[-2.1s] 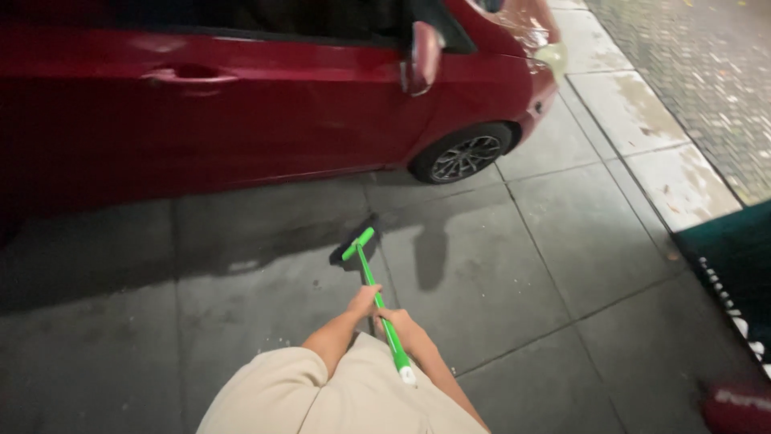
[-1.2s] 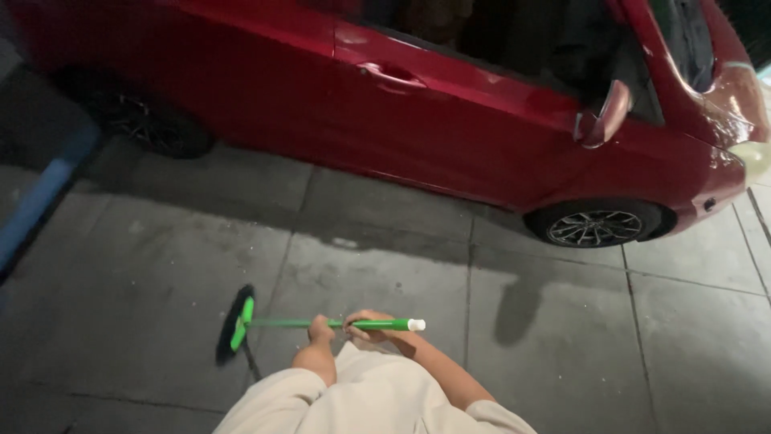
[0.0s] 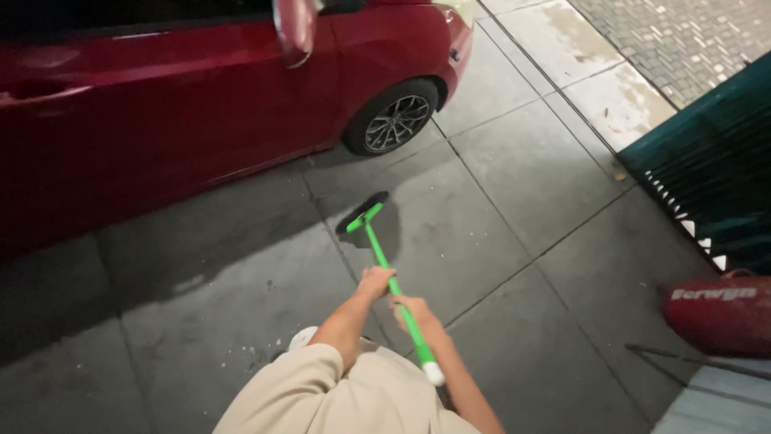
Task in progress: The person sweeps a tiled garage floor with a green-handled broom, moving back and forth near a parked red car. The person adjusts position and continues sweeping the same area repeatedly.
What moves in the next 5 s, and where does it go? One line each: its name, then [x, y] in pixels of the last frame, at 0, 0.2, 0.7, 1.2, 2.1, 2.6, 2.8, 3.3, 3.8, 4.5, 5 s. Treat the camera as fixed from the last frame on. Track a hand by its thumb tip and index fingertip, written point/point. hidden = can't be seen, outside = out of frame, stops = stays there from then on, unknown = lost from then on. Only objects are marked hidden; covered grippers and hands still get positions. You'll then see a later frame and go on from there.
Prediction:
green-handled broom: [390, 277] [398, 269] [327, 274] [395, 225] [375, 227] [457, 206] [493, 196] [475, 210] [447, 240] [500, 222] [437, 289]
left hand: [393, 286]/[402, 268] [399, 277]/[405, 269] [330, 284]/[332, 286] [392, 234]/[393, 237] [372, 238]/[374, 241] [450, 213]/[450, 216] [487, 209]/[485, 208] [468, 219]/[467, 220] [441, 251]/[435, 251] [492, 232]/[488, 227] [432, 294]/[427, 292]
right hand: [396, 314]/[390, 307] [415, 297]/[410, 297] [363, 282]/[356, 284] [423, 229]/[417, 231] [408, 218]/[403, 222] [491, 204]/[484, 206] [526, 200]/[520, 198] [518, 206]/[512, 206] [487, 232]/[476, 233] [537, 224]/[531, 223] [480, 278]/[475, 281]

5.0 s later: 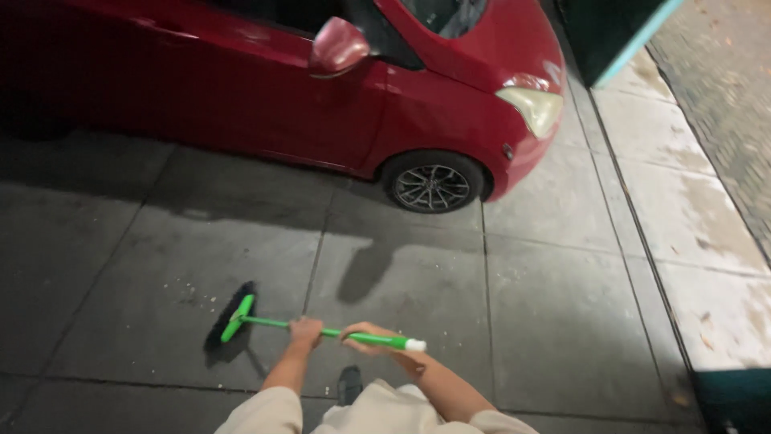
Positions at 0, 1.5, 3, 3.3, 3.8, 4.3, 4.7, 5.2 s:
green-handled broom: [313, 329] [525, 372] [484, 340] [564, 376] [499, 339] [422, 310] [495, 310] [549, 320]
left hand: [319, 338]/[318, 334] [521, 373]/[525, 369] [485, 352]/[485, 334] [577, 385]/[557, 382] [500, 340]/[494, 338] [418, 322]/[417, 311] [488, 314]/[489, 315] [537, 331]/[538, 327]
right hand: [344, 341]/[338, 342] [541, 409]/[534, 401] [503, 381]/[502, 378] [564, 414]/[556, 410] [536, 371]/[531, 372] [458, 328]/[452, 329] [524, 338]/[516, 334] [572, 343]/[567, 342]

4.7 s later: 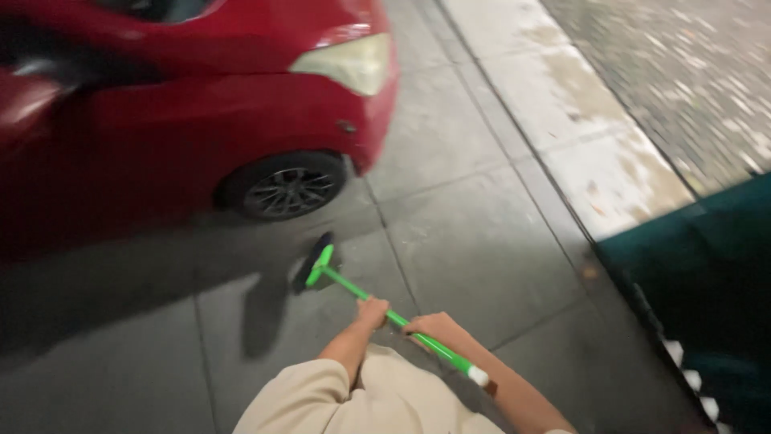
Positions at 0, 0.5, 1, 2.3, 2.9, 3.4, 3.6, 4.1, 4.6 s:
green-handled broom: [385, 312] [438, 300] [356, 297] [467, 233] [327, 316] [256, 405] [212, 409] [160, 398] [74, 428]
left hand: [385, 312]/[388, 312] [436, 307]/[437, 302] [358, 303]/[357, 302] [472, 227]/[467, 228] [323, 309]/[325, 309] [271, 389]/[250, 382] [234, 382]/[229, 398] [186, 356]/[197, 354] [114, 393]/[114, 384]
right hand: [416, 338]/[407, 338] [457, 329]/[453, 329] [387, 306]/[383, 307] [474, 252]/[470, 251] [380, 314]/[354, 307] [308, 360]/[286, 366] [271, 364]/[255, 357] [200, 341]/[195, 346] [141, 379]/[125, 384]

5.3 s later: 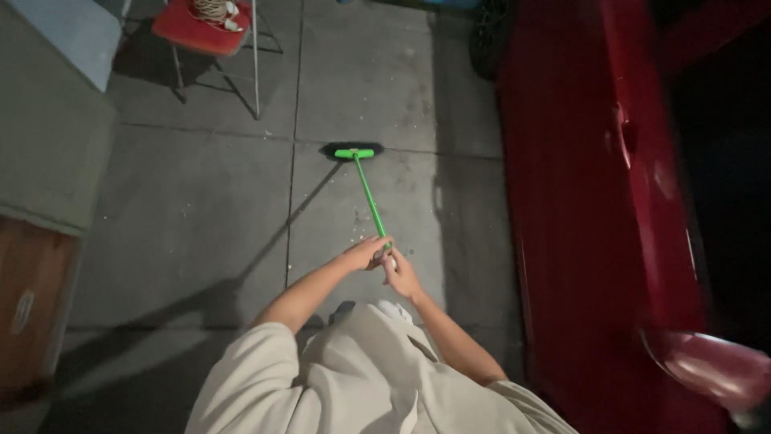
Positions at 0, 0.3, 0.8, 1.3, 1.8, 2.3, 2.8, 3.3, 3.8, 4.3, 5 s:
green-handled broom: [371, 203] [370, 198] [377, 120] [370, 69] [372, 66] [360, 45] [358, 58] [369, 159] [344, 225] [371, 214] [354, 384]
left hand: [384, 265]/[395, 240] [363, 257]/[391, 238] [393, 157]/[395, 150] [381, 102]/[379, 108] [371, 108]/[375, 107] [358, 84]/[367, 85] [360, 96]/[353, 96] [365, 198]/[364, 198] [342, 251]/[339, 251] [367, 238]/[365, 240] [335, 380]/[338, 385]
right hand: [384, 255]/[380, 248] [379, 256]/[380, 254] [390, 156]/[389, 153] [380, 109]/[377, 109] [379, 84]/[381, 98] [357, 62]/[355, 63] [338, 84]/[338, 82] [319, 172]/[326, 173] [275, 241]/[284, 236] [345, 262]/[350, 255] [291, 365]/[301, 367]

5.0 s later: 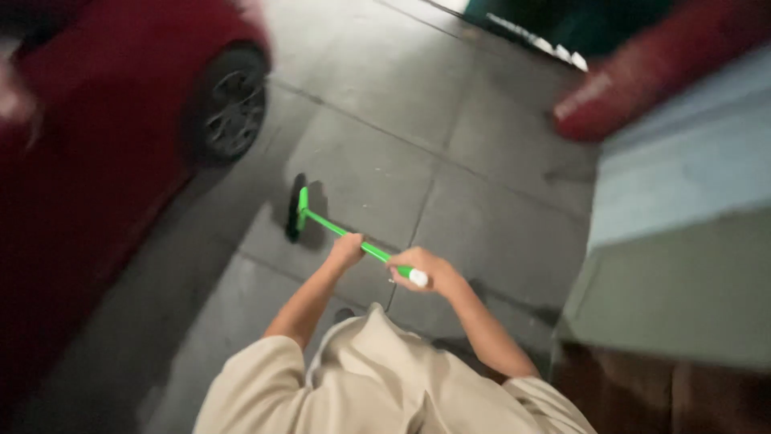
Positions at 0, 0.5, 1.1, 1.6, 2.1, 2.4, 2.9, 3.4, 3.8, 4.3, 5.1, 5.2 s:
green-handled broom: [352, 239] [466, 286] [475, 336] [367, 312] [211, 365] [204, 368] [319, 314] [444, 320] [391, 295] [337, 246] [394, 134] [388, 119]
left hand: [365, 250]/[364, 246] [457, 306]/[467, 299] [465, 348]/[470, 345] [373, 329]/[381, 320] [237, 349]/[244, 356] [239, 361]/[237, 351] [340, 323]/[343, 312] [443, 334]/[451, 327] [397, 308]/[400, 302] [357, 252]/[359, 253] [406, 158]/[404, 152] [405, 139]/[397, 134]
right hand: [391, 273]/[385, 269] [459, 338]/[456, 334] [460, 387]/[455, 388] [370, 376]/[366, 376] outside [225, 423]/[229, 421] [337, 370]/[335, 367] [456, 382]/[448, 383] [420, 353]/[415, 353] [392, 273]/[386, 273] [422, 152]/[420, 151] [422, 125]/[422, 127]

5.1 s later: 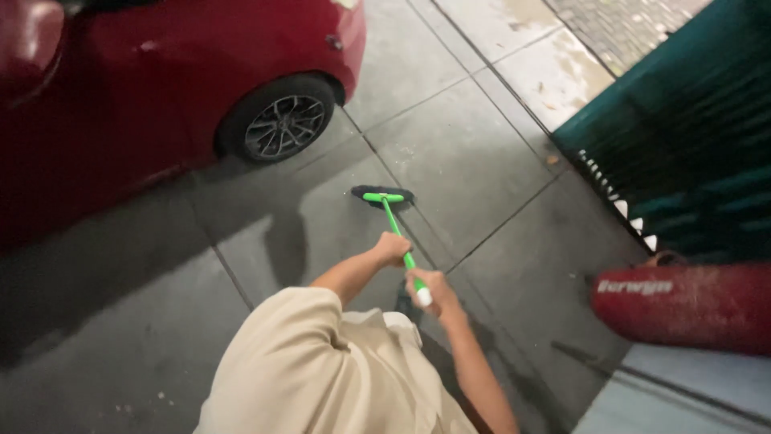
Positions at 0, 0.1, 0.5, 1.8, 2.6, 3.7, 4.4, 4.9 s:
green-handled broom: [399, 239] [403, 220] [359, 218] outside outside outside outside outside
left hand: [404, 263]/[406, 256] [415, 243]/[410, 234] [374, 227]/[369, 224] outside outside outside outside outside/[95, 414]
right hand: [409, 282]/[407, 280] [426, 252]/[425, 254] [407, 232]/[404, 232] outside outside outside outside outside

